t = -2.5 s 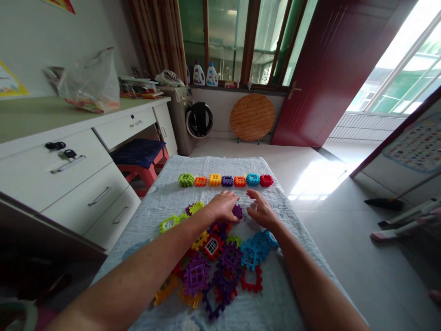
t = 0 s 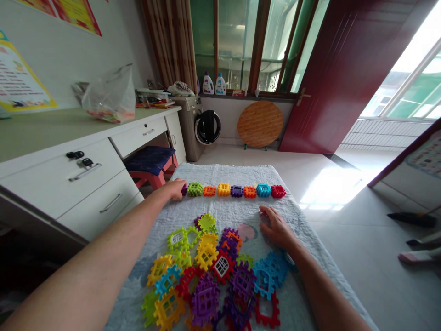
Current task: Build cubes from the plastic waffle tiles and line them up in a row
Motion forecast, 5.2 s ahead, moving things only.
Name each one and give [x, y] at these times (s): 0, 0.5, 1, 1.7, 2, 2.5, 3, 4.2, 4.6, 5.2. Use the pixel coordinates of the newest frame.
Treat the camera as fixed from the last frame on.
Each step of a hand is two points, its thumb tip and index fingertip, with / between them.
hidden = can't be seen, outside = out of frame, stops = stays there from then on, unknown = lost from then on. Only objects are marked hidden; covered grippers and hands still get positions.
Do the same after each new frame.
solid lime green waffle tile: [207, 222] [207, 222] [207, 222] [207, 222] [207, 222] [209, 221] [187, 208] [185, 213] stops
right hand: [263, 223]/[258, 209] [264, 225]/[258, 210] [263, 225]/[257, 211] [262, 226]/[256, 214] [262, 226]/[256, 216] stops

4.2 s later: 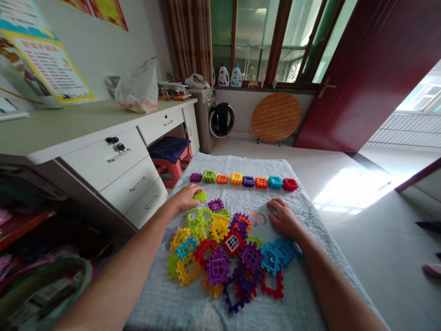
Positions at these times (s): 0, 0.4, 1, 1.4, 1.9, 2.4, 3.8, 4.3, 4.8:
left hand: [199, 202]/[203, 192] [190, 206]/[195, 197] [198, 202]/[199, 193] [198, 202]/[199, 194] [199, 202]/[199, 193] [198, 202]/[199, 194] [194, 182]/[200, 179] stops

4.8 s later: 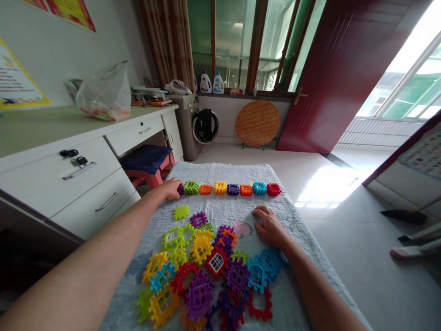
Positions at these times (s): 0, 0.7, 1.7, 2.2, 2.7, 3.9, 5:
left hand: [177, 196]/[182, 188] [175, 197]/[182, 184] [185, 227]/[188, 211] [180, 225]/[180, 215] [177, 225]/[178, 216] [170, 206]/[174, 196] [172, 196]/[177, 175]

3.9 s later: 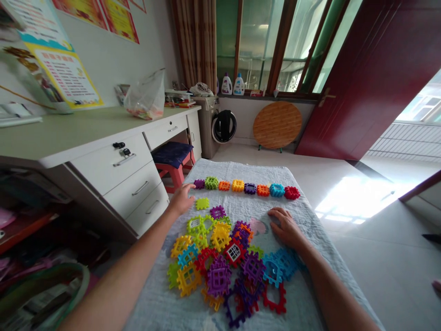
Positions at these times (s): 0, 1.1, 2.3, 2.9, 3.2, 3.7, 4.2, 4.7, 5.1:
lime green tile with white window: [195, 222] [195, 222] [199, 210] [201, 203] [199, 204] [194, 196] [200, 200] [198, 205] [197, 203]
left hand: [193, 197]/[197, 188] [195, 189]/[200, 171] [199, 216]/[207, 196] [199, 210]/[203, 188] [200, 212]/[201, 192] [196, 203]/[193, 188] [200, 207]/[200, 189] [202, 210]/[202, 194] [203, 208]/[202, 193]

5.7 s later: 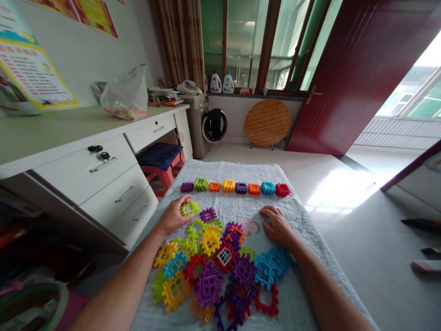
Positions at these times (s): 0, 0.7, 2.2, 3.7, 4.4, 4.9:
lime green tile with white window: [187, 209] [189, 208] [187, 209] [195, 210] stops
orange waffle tile stack: [214, 187] [214, 187] [254, 184] stops
left hand: [192, 214]/[192, 197] [192, 213]/[191, 197] [192, 213]/[191, 198] [200, 219]/[192, 191] [184, 210]/[179, 189] [185, 210]/[180, 189]
right hand: [265, 222]/[259, 215] [257, 212]/[252, 209] [257, 192]/[253, 183] [207, 213]/[203, 202] [199, 217]/[195, 203] [201, 218]/[199, 204]

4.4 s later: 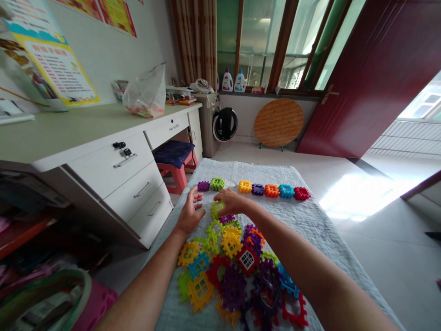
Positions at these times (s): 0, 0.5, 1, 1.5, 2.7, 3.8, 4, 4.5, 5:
lime green tile with white window: [217, 209] [216, 211] [228, 186] stops
left hand: [203, 210]/[198, 189] [204, 210]/[199, 189] [205, 208]/[199, 189] [206, 208]/[201, 190] [206, 209]/[204, 193] [203, 191]/[210, 180] [201, 192]/[208, 186] [201, 192]/[210, 179] [217, 191]/[223, 185]
right hand: [218, 218]/[213, 203] [220, 218]/[217, 204] [231, 193]/[230, 184] [232, 192]/[231, 186] [240, 180]/[242, 171] [281, 217]/[276, 213] stops

